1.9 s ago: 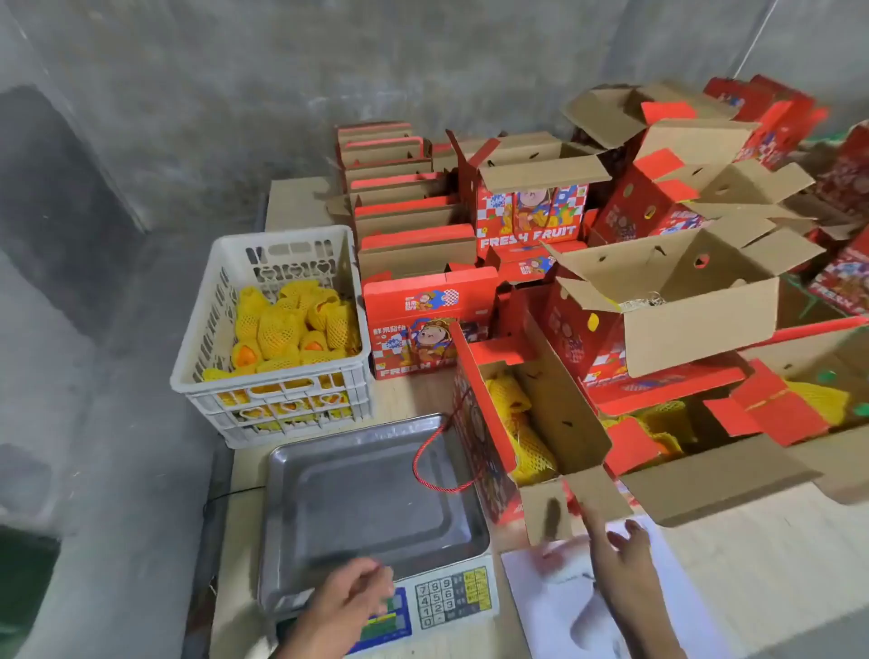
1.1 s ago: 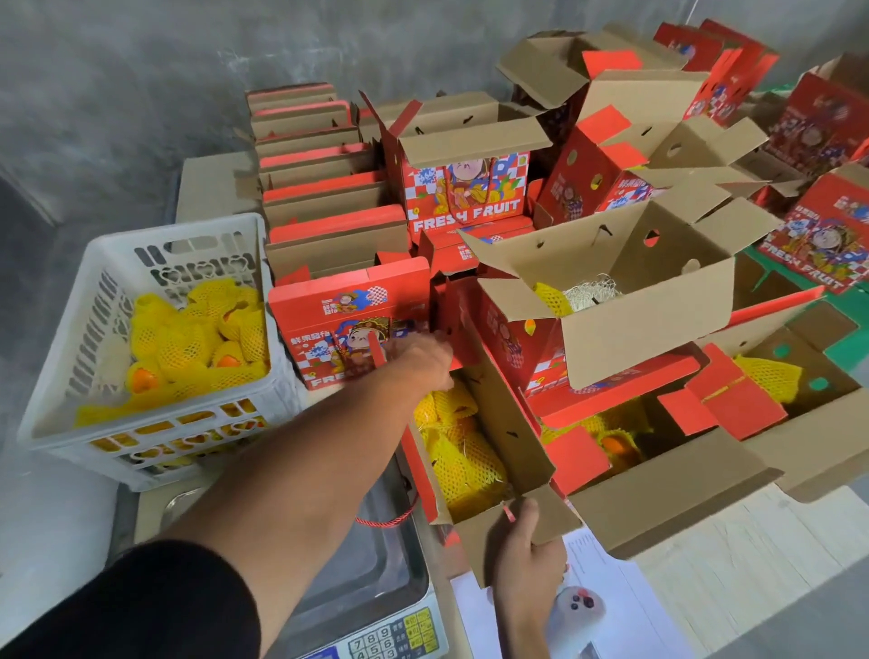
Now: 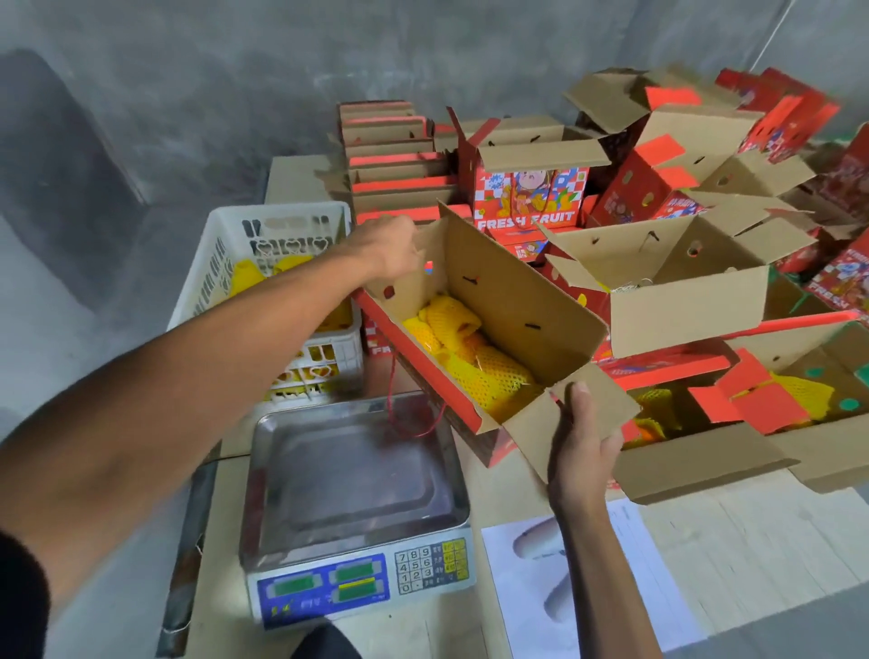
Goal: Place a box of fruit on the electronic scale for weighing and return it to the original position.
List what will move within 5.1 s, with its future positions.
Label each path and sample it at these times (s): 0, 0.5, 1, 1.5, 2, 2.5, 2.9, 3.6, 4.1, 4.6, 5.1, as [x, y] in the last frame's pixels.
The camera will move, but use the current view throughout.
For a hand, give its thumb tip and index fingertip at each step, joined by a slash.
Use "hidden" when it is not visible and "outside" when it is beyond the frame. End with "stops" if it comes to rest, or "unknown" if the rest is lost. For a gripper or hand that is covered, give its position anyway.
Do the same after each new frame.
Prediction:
red cardboard box of yellow netted fruit: [478, 340] [372, 395] [340, 432] [348, 439] [350, 445] [350, 445] [350, 445] [350, 445] [349, 452] [372, 386] [496, 347]
left hand: [407, 254]/[399, 263] [263, 334]/[251, 339] [197, 408]/[196, 403] [196, 424]/[202, 428] [130, 475]/[200, 453] [150, 544]/[204, 520] [148, 600]/[202, 562] [173, 558]/[207, 529] [191, 440]/[255, 438] [226, 373]/[281, 373] [377, 261]/[437, 282]
right hand: [577, 384]/[569, 382] [514, 361]/[497, 367] [467, 360]/[446, 371] [470, 378]/[452, 383] [513, 437]/[481, 440] [494, 478]/[465, 486] [491, 481]/[459, 493] [477, 473]/[445, 491] [479, 410]/[435, 405] [487, 346]/[444, 356] [536, 415]/[564, 394]

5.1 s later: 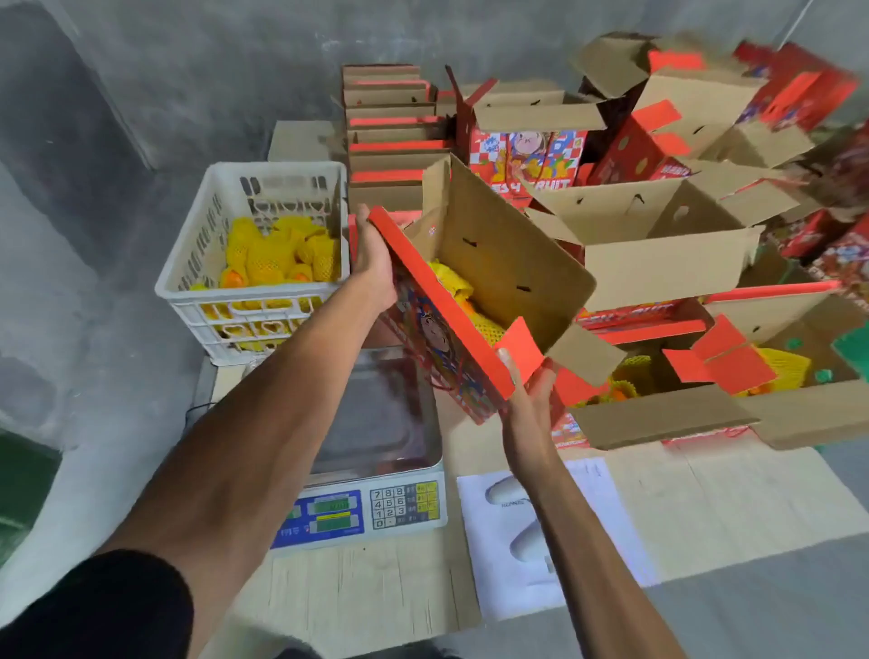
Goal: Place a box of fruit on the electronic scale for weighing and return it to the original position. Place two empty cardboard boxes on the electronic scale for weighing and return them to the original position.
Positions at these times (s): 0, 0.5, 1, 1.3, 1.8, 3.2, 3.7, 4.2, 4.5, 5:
red cardboard box of yellow netted fruit: [475, 296] [502, 320] [497, 354] [492, 362] [484, 368] stops
left hand: [363, 206]/[422, 232] [420, 224]/[464, 252] [452, 271]/[454, 284] [435, 298]/[454, 303] [330, 469]/[358, 475] [268, 542]/[314, 533] [320, 406]/[361, 397] [510, 361]/[540, 364] [701, 374]/[707, 377] [860, 317]/[837, 316]
right hand: [501, 351]/[535, 340] [484, 384]/[491, 375] [481, 412]/[485, 400] [484, 418]/[498, 410] [451, 512]/[454, 509] [402, 536]/[405, 517] [495, 436]/[474, 443] [665, 441]/[643, 431] [836, 445]/[804, 433] outside

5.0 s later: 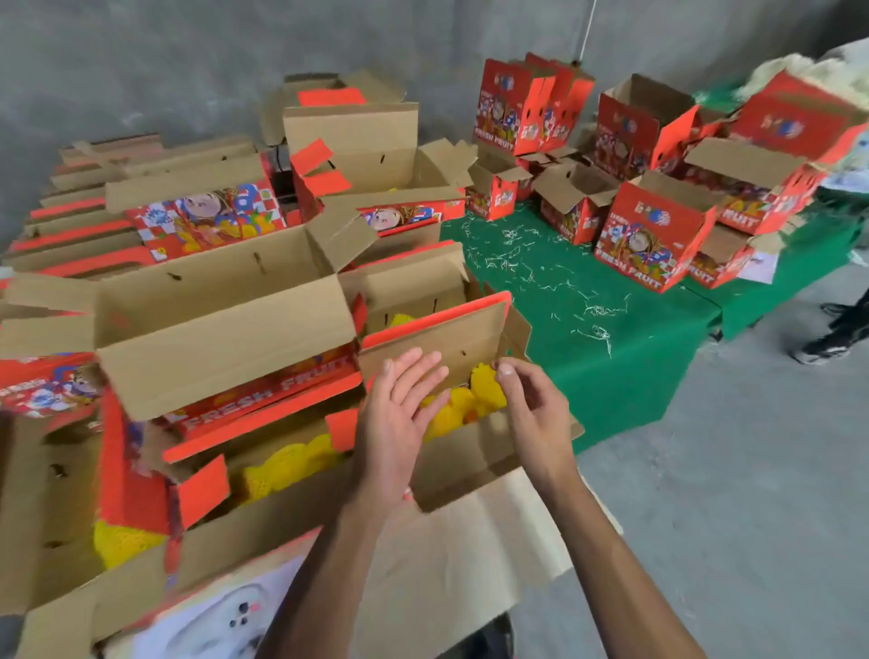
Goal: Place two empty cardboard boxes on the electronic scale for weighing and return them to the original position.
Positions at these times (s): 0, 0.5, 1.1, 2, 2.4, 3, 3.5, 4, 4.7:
empty red cardboard box with upright flaps: [656, 232] [656, 232] [656, 232] [628, 245] [609, 245] [566, 239] [565, 238] [566, 221] [741, 136]
empty red cardboard box with folded-out flaps: [574, 201] [574, 201] [574, 201] [574, 201] [574, 201] [579, 194] [591, 206] [580, 184] [667, 64]
left hand: [395, 360]/[421, 350] [529, 225]/[539, 226] [636, 184]/[634, 186] [649, 205]/[645, 208] [628, 199]/[620, 203] [574, 203]/[572, 208] [570, 202]/[565, 207] [571, 190]/[567, 196] [812, 91]/[766, 113]
right hand: [502, 370]/[494, 365] [577, 237]/[568, 242] [655, 197]/[657, 192] [670, 209]/[663, 211] [667, 177]/[656, 176] [609, 198]/[596, 187] [619, 210]/[615, 212] [639, 190]/[629, 191] [774, 138]/[782, 131]

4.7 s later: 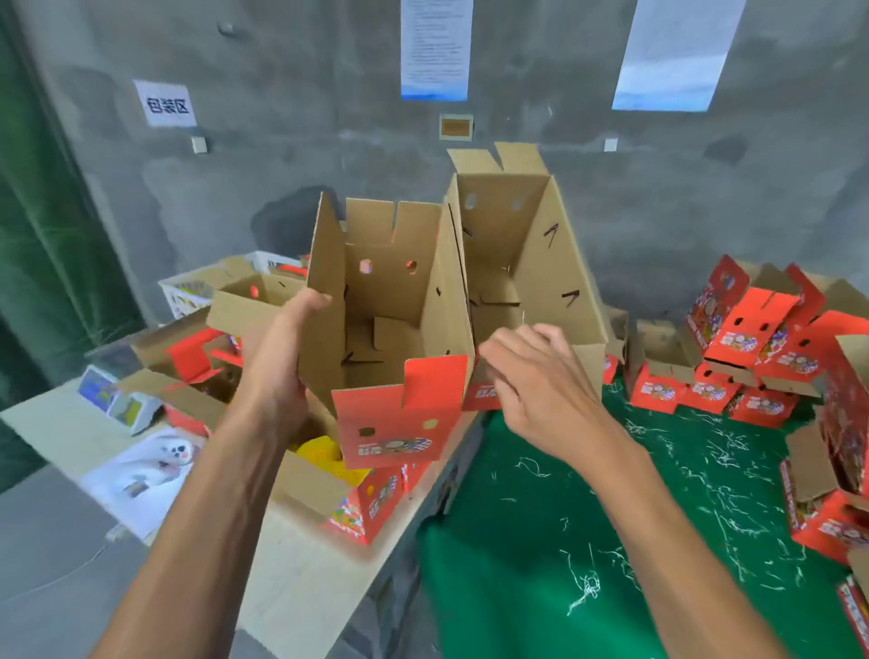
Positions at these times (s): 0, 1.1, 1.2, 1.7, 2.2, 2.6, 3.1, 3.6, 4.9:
empty red cardboard box with upright flaps: [391, 333] outside outside outside [23, 285] [33, 281] [51, 293] [34, 301] [34, 301]
empty red cardboard box with folded-out flaps: [523, 279] [3, 294] [7, 286] [67, 291] [108, 303] [130, 320] [131, 322] stops
left hand: [331, 300]/[337, 307] outside outside outside [7, 255]/[38, 272] [27, 250]/[41, 258] [29, 264]/[55, 274] [12, 290]/[20, 292] [23, 382]/[40, 399]
right hand: [510, 378]/[492, 368] outside outside outside [32, 311]/[39, 303] [58, 324]/[67, 317] [57, 329]/[65, 322] [26, 306]/[29, 307] [52, 435]/[92, 417]

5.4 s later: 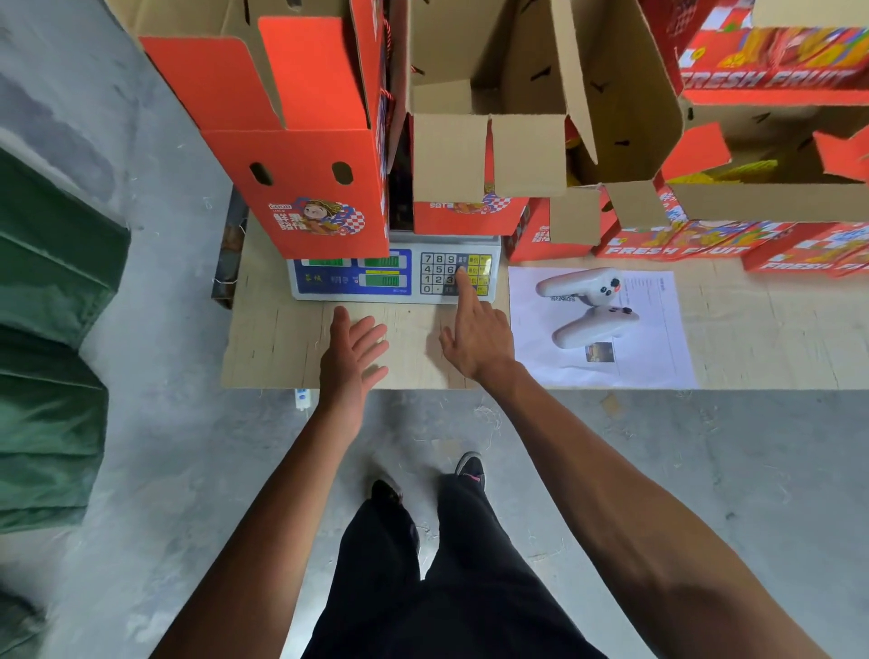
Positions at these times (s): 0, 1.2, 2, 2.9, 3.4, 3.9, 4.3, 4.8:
empty red cardboard box with upright flaps: [292, 122] [292, 122] [290, 65] [321, 180] [214, 114] [328, 21] outside outside
empty red cardboard box with folded-out flaps: [486, 116] [486, 116] [483, 79] [485, 64] outside outside outside outside
left hand: [341, 310]/[378, 318] [306, 243]/[323, 235] outside/[304, 20] outside/[310, 23] outside outside unknown
right hand: [446, 329]/[466, 270] [415, 218]/[411, 212] [495, 76]/[498, 94] [452, 134]/[461, 125] [428, 117]/[434, 111] [687, 158]/[694, 141] outside outside

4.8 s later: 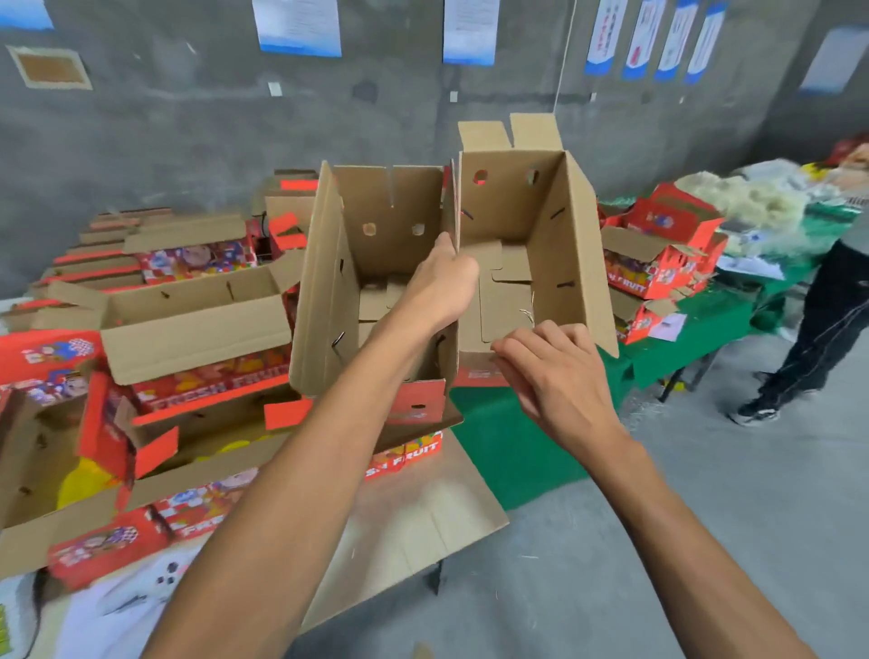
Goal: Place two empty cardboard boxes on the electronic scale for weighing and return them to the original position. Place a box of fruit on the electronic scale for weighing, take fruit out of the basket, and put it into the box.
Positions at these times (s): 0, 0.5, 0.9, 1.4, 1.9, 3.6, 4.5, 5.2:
red cardboard box of yellow netted fruit: [75, 482] [75, 482] [75, 482] [75, 482] [75, 482] [75, 482] [9, 431] outside
empty red cardboard box with upright flaps: [384, 288] [474, 217] [483, 238] [465, 315] [479, 302] hidden hidden hidden
empty red cardboard box with folded-out flaps: [523, 265] [557, 199] [538, 219] [510, 290] [517, 289] hidden hidden hidden
left hand: [461, 260]/[458, 240] [522, 196]/[511, 185] [519, 215]/[503, 219] [486, 296]/[480, 298] [487, 290]/[482, 288] outside [91, 413]/[89, 375] [36, 367]/[50, 361]
right hand: [503, 357]/[501, 351] [550, 252]/[550, 250] [541, 254]/[539, 257] [519, 320]/[518, 318] [511, 305]/[506, 307] [54, 524]/[75, 548] [71, 495]/[68, 523] [77, 477]/[73, 497]

